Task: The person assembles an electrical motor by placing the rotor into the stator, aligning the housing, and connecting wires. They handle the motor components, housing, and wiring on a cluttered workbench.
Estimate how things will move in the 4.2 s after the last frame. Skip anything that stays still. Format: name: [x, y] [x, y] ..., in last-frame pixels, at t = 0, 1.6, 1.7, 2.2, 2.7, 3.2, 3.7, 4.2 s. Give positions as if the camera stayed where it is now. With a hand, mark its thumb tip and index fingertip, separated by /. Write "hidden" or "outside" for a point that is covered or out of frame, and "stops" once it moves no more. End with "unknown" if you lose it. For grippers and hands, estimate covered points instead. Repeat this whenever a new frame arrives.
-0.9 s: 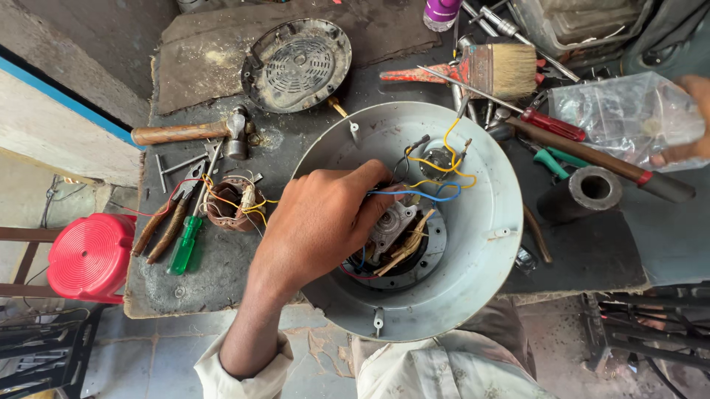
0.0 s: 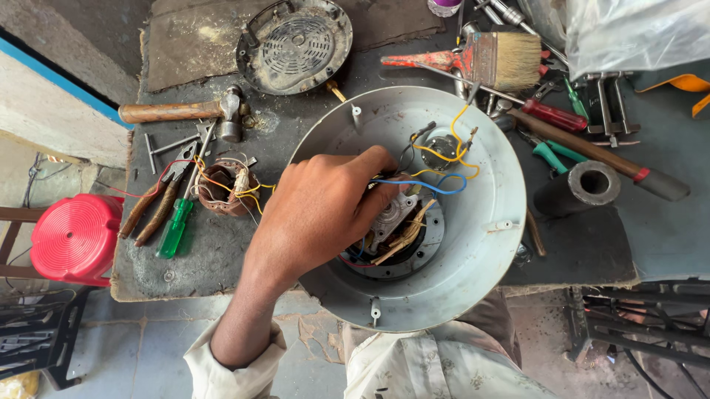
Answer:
clear plastic bag: [638, 33] [375, 41] [380, 46] [232, 90] [223, 191] [238, 217] [245, 237] [268, 144]
small cream plastic coupler: hidden hidden hidden hidden [204, 228] [228, 213] [248, 200] [264, 189]
left hand: [398, 187]/[379, 176] [333, 64]/[336, 7] [342, 64]/[343, 21] [209, 118]/[230, 109] [162, 215]/[195, 214] [162, 243]/[188, 250] [197, 284]/[217, 282] [236, 201]/[251, 191]
right hand: [640, 114]/[660, 74] outside/[420, 32] outside/[401, 51] [523, 60]/[524, 68] [550, 138]/[556, 130] [360, 352]/[350, 327] [288, 301]/[259, 273] [301, 316]/[285, 275]

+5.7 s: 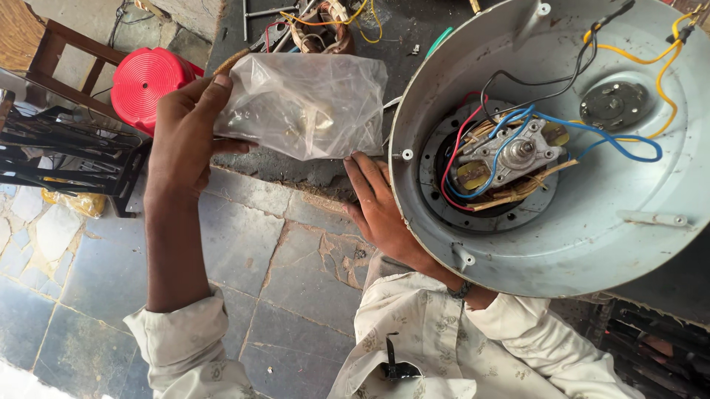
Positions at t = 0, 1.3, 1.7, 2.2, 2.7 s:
clear plastic bag: [302, 105] [302, 85] [303, 80] [279, 66] [277, 60]
small cream plastic coupler: [318, 117] [335, 114] [349, 102] [358, 104] [358, 104]
left hand: [225, 82]/[242, 81] [245, 91]/[251, 76] [247, 90]/[250, 76] [202, 92]/[194, 72] [223, 121]/[163, 112]
right hand: [346, 210]/[349, 163] [346, 211]/[348, 169] [346, 211]/[348, 169] [345, 211]/[349, 171] [346, 194]/[351, 160]

